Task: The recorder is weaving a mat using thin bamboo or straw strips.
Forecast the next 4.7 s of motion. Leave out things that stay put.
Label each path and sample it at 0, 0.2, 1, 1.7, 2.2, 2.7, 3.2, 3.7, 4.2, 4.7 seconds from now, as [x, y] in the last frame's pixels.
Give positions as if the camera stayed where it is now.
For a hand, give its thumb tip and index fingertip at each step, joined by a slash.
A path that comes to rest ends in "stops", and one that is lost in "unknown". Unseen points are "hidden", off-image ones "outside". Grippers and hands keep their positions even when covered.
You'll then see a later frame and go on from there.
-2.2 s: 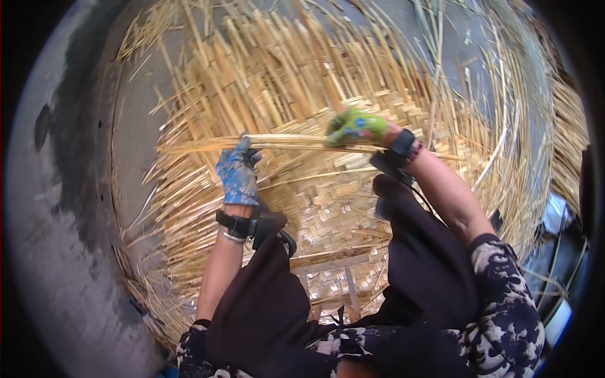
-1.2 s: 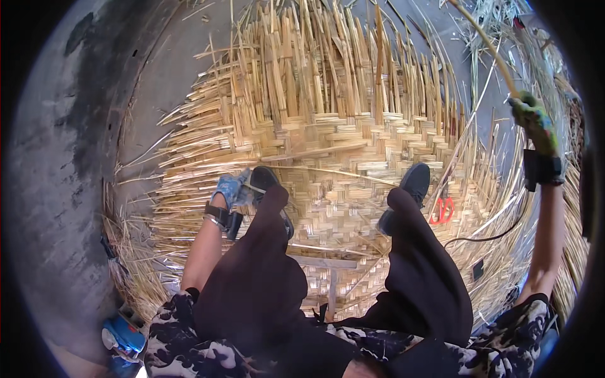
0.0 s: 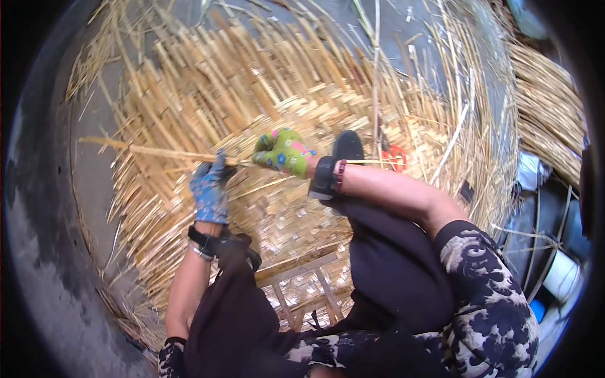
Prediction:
red-handled scissors: [392, 157] [392, 157] [392, 157] [391, 156] [402, 169] [407, 172] [355, 156] [352, 166] [349, 178] hidden
wide flattened bamboo strip: [184, 155] [193, 150] [213, 155] [239, 148] [230, 152] [203, 134] [223, 141] [188, 112] [228, 58] [211, 88]
left hand: [222, 157]/[226, 156] [226, 150]/[228, 152] [228, 149]/[228, 143] [219, 149]/[221, 140] [221, 150]/[223, 141] [193, 134]/[197, 122] [243, 130]/[248, 122] [227, 133]/[231, 128] [246, 132]/[234, 105] [258, 224]/[261, 210]
right hand: [253, 158]/[256, 156] [262, 168]/[263, 160] [410, 147]/[409, 143] [390, 172]/[401, 158] [408, 173]/[411, 157] [393, 176]/[394, 142] [342, 158]/[339, 152] [305, 150]/[290, 131] [259, 120]/[252, 118] [221, 154]/[218, 152]

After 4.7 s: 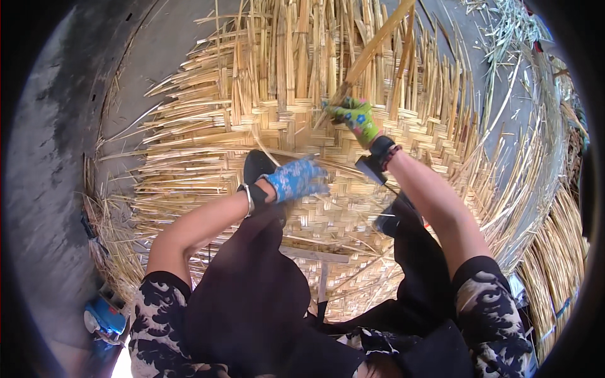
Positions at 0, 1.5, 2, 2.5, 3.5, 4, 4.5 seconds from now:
wide flattened bamboo strip: [369, 52] [357, 64] [383, 71] [315, 66] [335, 68] [276, 65] [276, 66]
left hand: [316, 193]/[327, 183] [308, 118]/[292, 116] [310, 118]/[293, 117] [304, 120]/[294, 116] [327, 127]/[322, 100] [306, 112]/[303, 106] [306, 112]/[305, 104]
right hand: [333, 110]/[329, 106] [323, 123]/[320, 117] [331, 124]/[329, 117] [313, 121]/[312, 114] [323, 125]/[324, 123] [331, 163]/[327, 152] [328, 147]/[325, 136]

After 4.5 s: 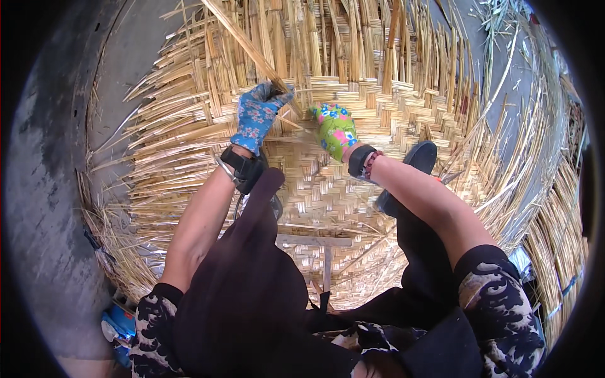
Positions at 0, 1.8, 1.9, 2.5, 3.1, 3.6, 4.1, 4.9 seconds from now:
wide flattened bamboo strip: [251, 49] [262, 51] [263, 51] [279, 52] [284, 39] [279, 32] [316, 35] [292, 36]
left hand: [289, 94]/[287, 86] [290, 101]/[289, 93] [290, 101]/[289, 93] [294, 96]/[291, 87] [297, 88]/[288, 81] [297, 96]/[290, 88] stops
right hand: [318, 128]/[313, 117] [306, 129]/[300, 112] [304, 130]/[300, 114] [300, 123]/[301, 118] [309, 105]/[308, 97] [296, 85]/[302, 77] [312, 85]/[314, 74] [313, 90]/[311, 84]

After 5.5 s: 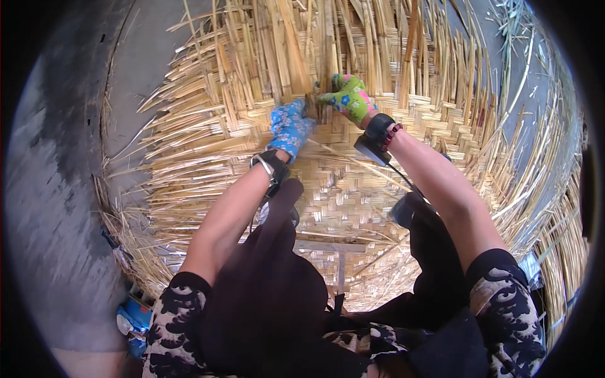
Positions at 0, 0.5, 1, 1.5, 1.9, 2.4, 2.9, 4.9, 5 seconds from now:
wide flattened bamboo strip: [296, 55] [300, 69] [300, 69] [300, 69] [300, 69] [300, 69] [300, 69] hidden hidden
left hand: [311, 118]/[303, 104] [283, 133]/[276, 129] [285, 105]/[272, 110] [296, 106]/[274, 107] [301, 120]/[275, 105] [305, 116]/[274, 103] [309, 109]/[276, 102] [276, 152]/[278, 138] [267, 151]/[272, 145]
right hand: [322, 97]/[325, 88] [334, 125]/[328, 108] [306, 175]/[298, 157] [309, 175]/[300, 161] [314, 171]/[309, 155] [319, 175]/[311, 159] [329, 154]/[323, 139] [469, 182]/[474, 173] [445, 166]/[451, 149]

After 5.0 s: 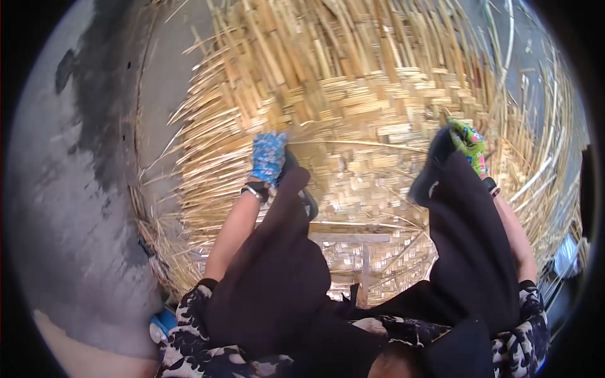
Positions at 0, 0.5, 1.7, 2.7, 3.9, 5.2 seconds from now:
long narrow bamboo strip: hidden [273, 139] hidden [203, 52] [325, 33] [323, 7]
left hand: [280, 144]/[284, 138] [334, 134]/[336, 130] [279, 126]/[286, 118] [253, 34]/[252, 28] [330, 21]/[334, 22] outside
right hand: [452, 133]/[453, 115] [360, 130]/[351, 117] [424, 83]/[419, 67] [369, 64]/[369, 67] [348, 30]/[344, 31] [346, 31]/[342, 29]

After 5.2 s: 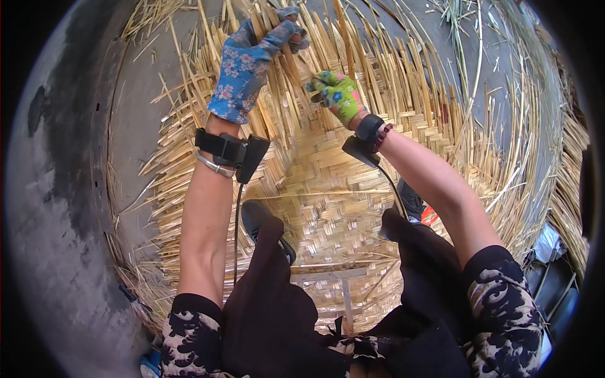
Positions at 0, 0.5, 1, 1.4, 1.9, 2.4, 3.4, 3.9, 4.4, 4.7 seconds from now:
long narrow bamboo strip: [295, 61] [276, 105] [275, 122] [281, 124] [288, 124] [285, 126] [293, 123] [290, 123] [298, 120] [299, 122]
left hand: [287, 31]/[288, 17] [264, 111]/[253, 109] [264, 127]/[253, 138] [274, 108]/[265, 105] [309, 113]/[303, 113] [298, 113]/[293, 116] [300, 118]/[296, 119] [296, 108]/[287, 119] [298, 123]/[300, 117] [293, 115]/[297, 106]
right hand: [317, 82]/[312, 79] [321, 87]/[328, 82] [333, 97]/[339, 93] [317, 107]/[320, 88] [309, 106]/[313, 101] [303, 98]/[300, 94] [312, 105]/[311, 107] [311, 88]/[312, 91] [326, 104]/[324, 96] [336, 111]/[339, 107]

